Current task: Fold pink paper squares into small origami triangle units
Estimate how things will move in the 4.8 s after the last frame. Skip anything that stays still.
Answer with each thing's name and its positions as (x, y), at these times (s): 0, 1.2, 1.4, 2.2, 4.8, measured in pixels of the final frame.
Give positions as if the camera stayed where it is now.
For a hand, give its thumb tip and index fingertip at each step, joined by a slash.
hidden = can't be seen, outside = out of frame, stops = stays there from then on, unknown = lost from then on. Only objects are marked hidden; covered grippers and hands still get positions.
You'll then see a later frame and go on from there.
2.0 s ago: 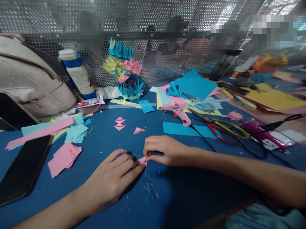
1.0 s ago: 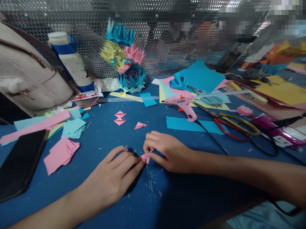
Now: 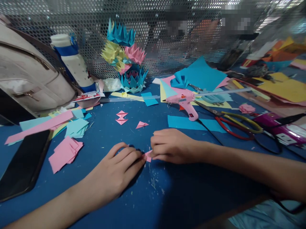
small pink origami triangle: (148, 156) (149, 160) (149, 157) (151, 161) (130, 130)
left hand: (137, 167)/(148, 159) (150, 157)/(146, 159) (152, 160)/(146, 158) (153, 154)/(147, 164) (53, 96)/(63, 101)
right hand: (152, 157)/(153, 158) (150, 158)/(153, 156) (150, 159)/(152, 154) (153, 158)/(155, 162) (159, 156)/(152, 163)

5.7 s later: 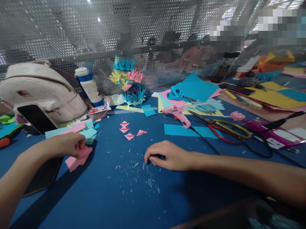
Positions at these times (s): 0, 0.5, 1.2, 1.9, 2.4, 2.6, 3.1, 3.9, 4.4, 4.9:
pink paper square: (78, 158) (79, 155) (106, 157) (146, 160) (143, 158) (143, 159) (146, 164) stops
right hand: (152, 158)/(147, 164) (152, 158)/(147, 165) (152, 158)/(147, 165) (147, 157)/(142, 147) (147, 155)/(141, 147) (147, 155)/(142, 148) (145, 159)/(144, 155) (153, 173)/(150, 168) stops

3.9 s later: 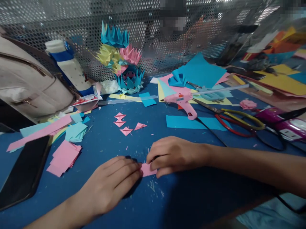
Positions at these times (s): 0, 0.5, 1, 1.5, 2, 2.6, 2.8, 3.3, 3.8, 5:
pink paper square: (148, 169) (148, 170) (147, 169) (146, 170) (146, 171) (147, 171) (146, 168) (147, 175) stops
left hand: (129, 181)/(144, 172) (130, 181)/(142, 174) (136, 180)/(144, 176) (133, 184)/(143, 176) (135, 182)/(143, 176) (145, 165)/(143, 166) (142, 160)/(142, 164) (146, 166)/(147, 154) (140, 189)/(151, 180) (138, 203)/(146, 184)
right hand: (157, 179)/(152, 171) (157, 177)/(152, 172) (157, 177)/(153, 171) (152, 177)/(146, 169) (160, 171)/(169, 169) (145, 173)/(149, 164) (147, 163)/(151, 163) (147, 167)/(152, 165) (158, 178)/(153, 173) (156, 185)/(150, 174)

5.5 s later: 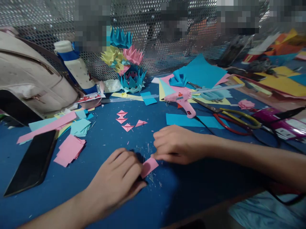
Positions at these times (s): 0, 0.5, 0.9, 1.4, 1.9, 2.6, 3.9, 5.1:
pink paper square: (149, 167) (150, 164) (147, 162) (147, 160) (143, 152) (149, 164) stops
left hand: (147, 180)/(145, 171) (147, 162)/(144, 160) (137, 156)/(147, 162) (142, 155)/(143, 143) (141, 152)/(141, 151) (142, 160)/(146, 161) (140, 169)/(151, 166) (140, 171)/(150, 167)
right hand: (156, 160)/(162, 159) (150, 158)/(149, 157) (148, 157)/(147, 153) (149, 155)/(147, 149) (150, 152)/(148, 151) (152, 157)/(150, 158) (157, 162)/(152, 161) (158, 162)/(153, 162)

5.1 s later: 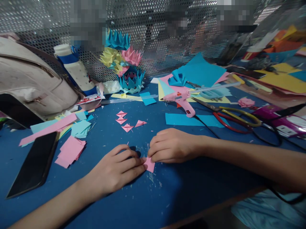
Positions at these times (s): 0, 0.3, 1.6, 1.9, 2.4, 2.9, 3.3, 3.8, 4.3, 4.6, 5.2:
left hand: (139, 171)/(149, 166) (139, 169)/(148, 166) (143, 173)/(152, 169) (139, 184)/(149, 167) (135, 192)/(148, 171) (140, 177)/(146, 167) (145, 161)/(141, 160) (139, 154)/(138, 158) (136, 161)/(148, 163) (136, 165)/(149, 163) (136, 163)/(147, 161)
right hand: (157, 162)/(152, 161) (157, 161)/(152, 161) (157, 162)/(154, 162) (157, 161)/(153, 162) (153, 169)/(144, 163) (159, 156)/(159, 156) (147, 158)/(151, 156) (148, 157)/(158, 158) (156, 158)/(150, 160) (157, 158)/(151, 161) (155, 161)/(150, 162)

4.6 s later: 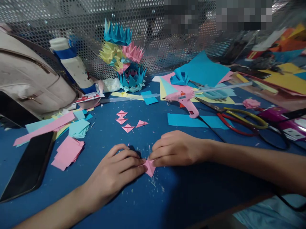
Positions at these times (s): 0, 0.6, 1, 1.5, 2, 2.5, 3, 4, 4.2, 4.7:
left hand: (138, 170)/(151, 168) (138, 168)/(149, 164) (139, 172)/(151, 169) (140, 172)/(151, 169) (140, 170)/(152, 169) (141, 176)/(150, 170) (133, 196)/(147, 172) (146, 165)/(141, 161) (146, 163)/(141, 161) (142, 154)/(141, 152)
right hand: (160, 162)/(153, 165) (158, 166)/(152, 165) (158, 166)/(152, 166) (159, 166)/(152, 166) (159, 167)/(153, 167) (160, 166)/(152, 167) (158, 170)/(150, 164) (150, 164)/(155, 158) (151, 156)/(155, 157) (151, 159)/(160, 161)

